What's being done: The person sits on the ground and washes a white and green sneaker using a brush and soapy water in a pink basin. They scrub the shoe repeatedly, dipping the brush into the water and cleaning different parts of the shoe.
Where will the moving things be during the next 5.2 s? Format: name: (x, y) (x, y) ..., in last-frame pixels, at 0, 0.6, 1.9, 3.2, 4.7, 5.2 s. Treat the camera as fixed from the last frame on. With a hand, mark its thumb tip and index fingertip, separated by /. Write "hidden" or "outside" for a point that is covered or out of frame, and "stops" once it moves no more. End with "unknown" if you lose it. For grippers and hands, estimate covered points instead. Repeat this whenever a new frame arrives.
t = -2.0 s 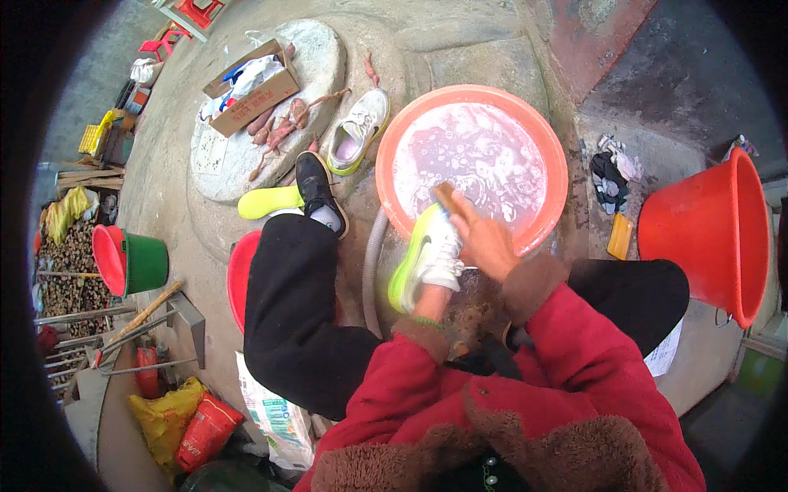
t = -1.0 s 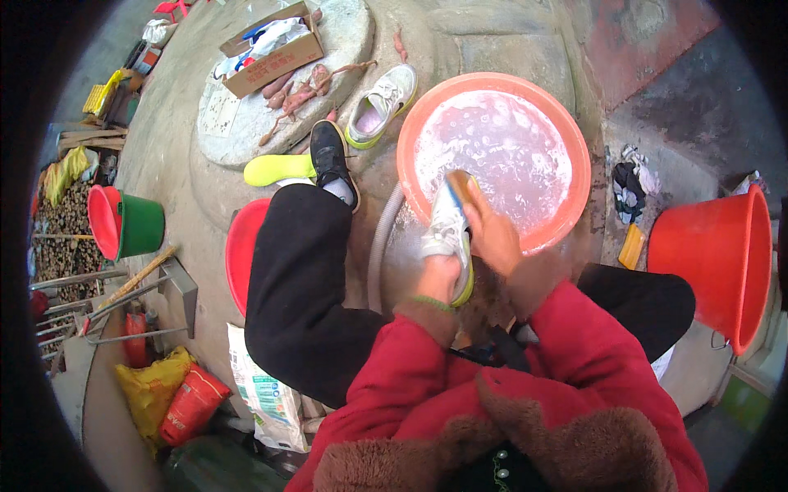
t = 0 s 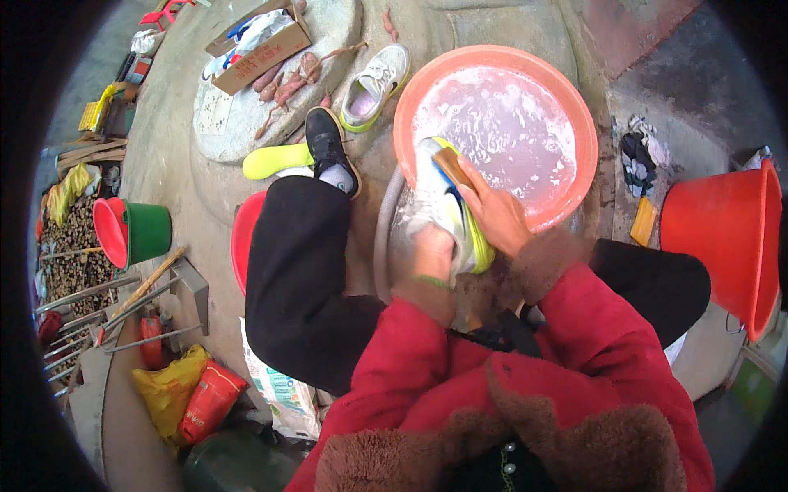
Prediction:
white and neon green sneaker: (446, 207) (449, 203) (481, 186) (461, 212) (462, 226) (460, 225)
wooden scrub brush with blue bristles: (453, 171) (501, 154) (510, 163) (496, 208) (485, 142) (462, 194)
left hand: (427, 188)/(435, 174) (423, 181)/(435, 168) (450, 175)/(461, 160) (442, 195)/(457, 185) (437, 188)/(454, 178) (436, 186)/(453, 176)
right hand: (464, 209)/(466, 179) (501, 159)/(511, 142) (500, 192)/(488, 176) (483, 210)/(483, 199) (488, 151)/(497, 130) (472, 209)/(474, 177)

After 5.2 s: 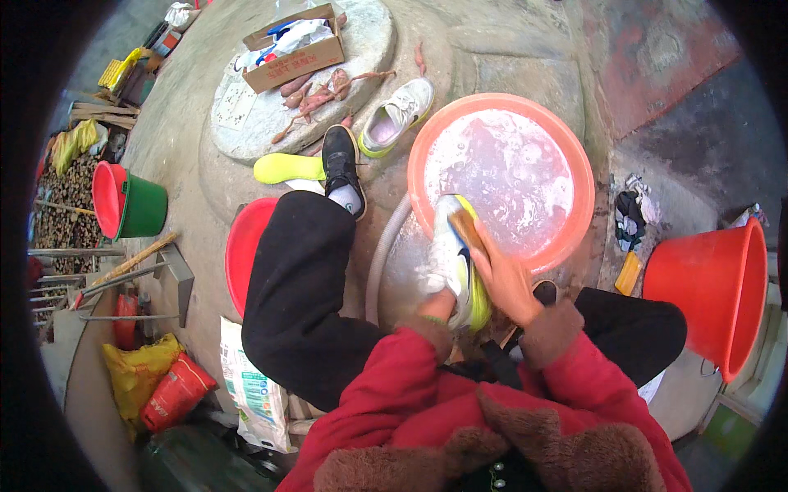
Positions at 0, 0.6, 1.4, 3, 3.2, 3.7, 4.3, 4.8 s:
white and neon green sneaker: (457, 261) (459, 259) (448, 251) (453, 247) (451, 247) (457, 246) stops
wooden scrub brush with blue bristles: (465, 232) (472, 178) (455, 246) (483, 278) (463, 246) (497, 202) (453, 214) (446, 186)
right hand: (473, 248)/(479, 218) (479, 194)/(485, 172) (469, 270)/(469, 233) (484, 280)/(485, 249) (479, 270)/(481, 241) (504, 213)/(507, 195) (464, 235)/(467, 204) (455, 198)/(460, 175)

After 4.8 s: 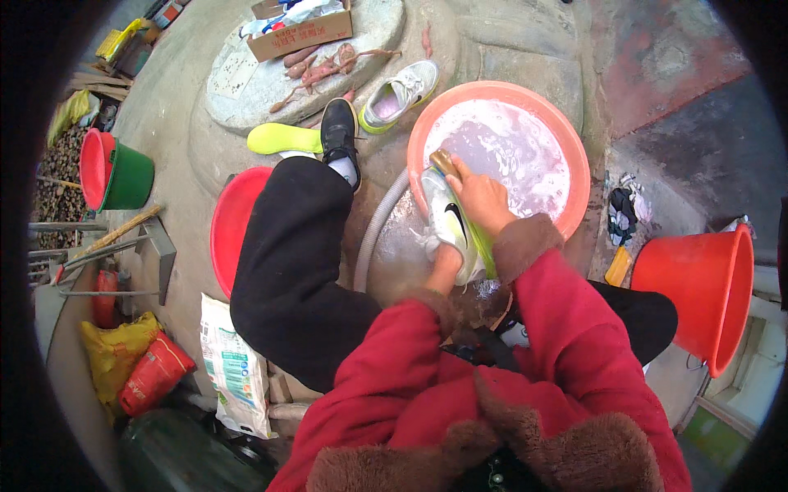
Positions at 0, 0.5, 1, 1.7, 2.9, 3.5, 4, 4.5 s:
white and neon green sneaker: (454, 225) (459, 228) (450, 227) (455, 225) (477, 233) (467, 230) (453, 235) (439, 247)
wooden scrub brush with blue bristles: (446, 166) (476, 200) (461, 214) (470, 199) (515, 176) (510, 189) (508, 186) (499, 237)
left hand: (439, 198)/(451, 189) (439, 206)/(455, 196) (434, 207)/(452, 198) (439, 205)/(459, 199) (453, 206)/(475, 198) (456, 215)/(469, 213) (478, 227)/(474, 221) (501, 252)/(500, 252)
right hand: (455, 179)/(461, 157) (491, 225)/(494, 197) (466, 227)/(470, 199) (479, 215)/(484, 190) (520, 191)/(510, 175) (496, 206)/(511, 190) (503, 197)/(518, 184) (508, 254)/(514, 225)

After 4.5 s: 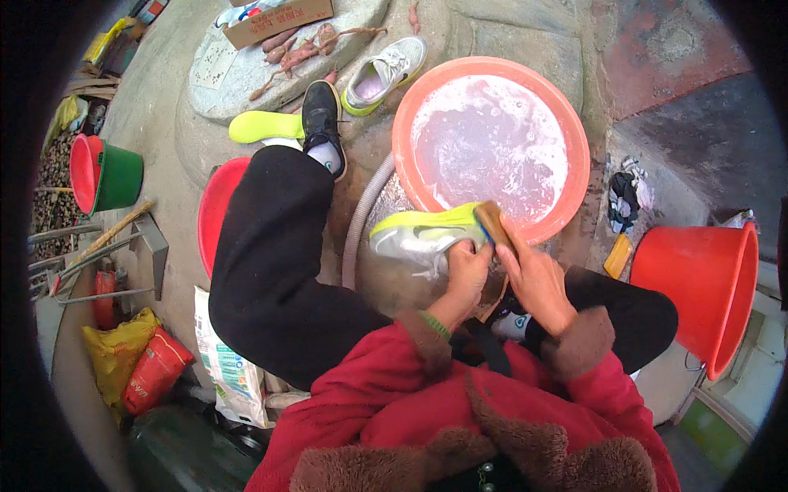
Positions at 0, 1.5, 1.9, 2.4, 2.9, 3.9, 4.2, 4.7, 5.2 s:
white and neon green sneaker: (427, 234) (427, 235) (432, 231) (416, 229) (414, 237) (415, 228) (429, 220) (445, 232) (435, 226)
wooden scrub brush with blue bristles: (490, 225) (481, 188) (485, 174) (460, 208) (458, 178) (463, 177) (471, 181) (483, 197) (503, 186)
left hand: (493, 239)/(492, 240) (492, 239)/(496, 239) (493, 241)/(489, 252) (425, 193)/(442, 187) (434, 208)/(448, 206) (441, 190)/(449, 189) (433, 189)/(443, 192) (447, 184)/(452, 182) (413, 170)/(410, 184)
right hand: (499, 244)/(506, 211) (487, 220)/(494, 193) (493, 198)/(499, 177) (471, 217)/(476, 185) (465, 219)/(473, 195) (468, 194)/(478, 172) (467, 205)/(477, 186) (459, 218)/(496, 188) (496, 182)/(501, 178)

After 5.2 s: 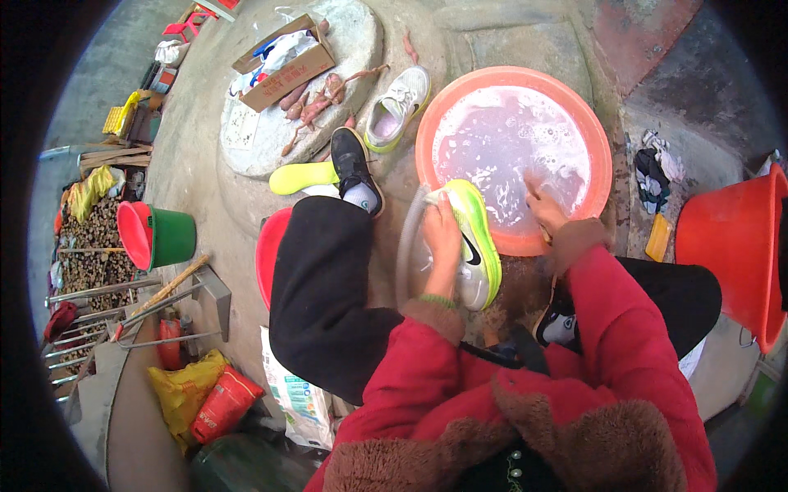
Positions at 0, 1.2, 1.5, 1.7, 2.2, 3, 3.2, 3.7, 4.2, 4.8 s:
white and neon green sneaker: (472, 244) (472, 253) (472, 252) (469, 246) (476, 248) (470, 247) (473, 247) (479, 247) (480, 231) (500, 206)
wooden scrub brush with blue bristles: (533, 191) (456, 185) (462, 196) (481, 242) (517, 172) (467, 229) (478, 185) (512, 242) (555, 206) (549, 167)
left hand: (440, 195)/(443, 208) (429, 205)/(445, 201) (427, 202)/(445, 199) (426, 203)/(447, 199) (430, 203)/(449, 204) (426, 204)/(446, 200) (423, 205)/(443, 200) (481, 233)/(474, 212) (474, 217)/(472, 210) (468, 222)/(481, 207)
right hand: (525, 189)/(531, 183) (469, 215)/(473, 185) (478, 233)/(480, 199) (488, 255)/(485, 219) (514, 183)/(519, 161) (477, 250)/(478, 213) (489, 211)/(498, 184) (505, 272)/(521, 227) (545, 230)/(558, 207) (536, 174)/(555, 163)

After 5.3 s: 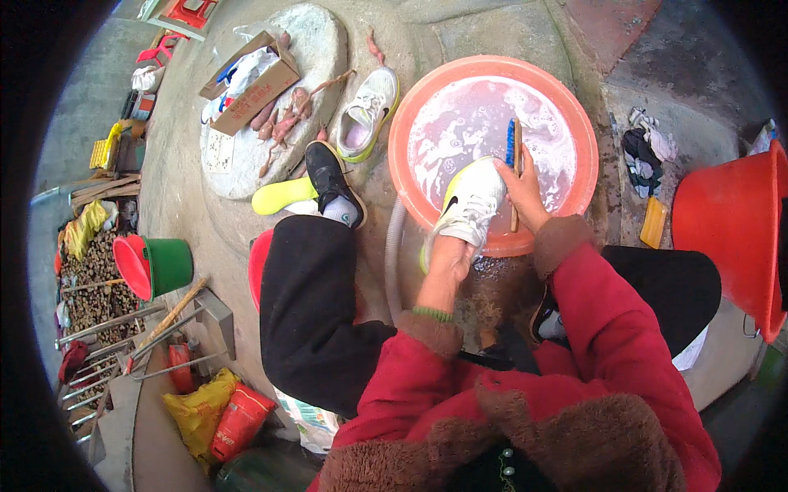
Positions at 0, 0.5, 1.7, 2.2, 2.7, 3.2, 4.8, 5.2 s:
wooden scrub brush with blue bristles: (513, 150) (498, 134) (464, 217) (485, 152) (469, 207) (476, 158) (487, 158) (512, 131)
left hand: (468, 209)/(471, 196) (443, 203)/(455, 184) (454, 205)/(470, 190) (453, 203)/(468, 188) (451, 203)/(464, 191) (452, 206)/(465, 192) (463, 200)/(480, 188) (459, 201)/(473, 194)
right hand: (495, 162)/(519, 146) (495, 152)/(509, 127) (478, 221)/(473, 188) (496, 179)/(501, 155) (482, 218)/(482, 193) (483, 187)/(487, 161) (490, 184)/(496, 162) (518, 154)/(522, 138)

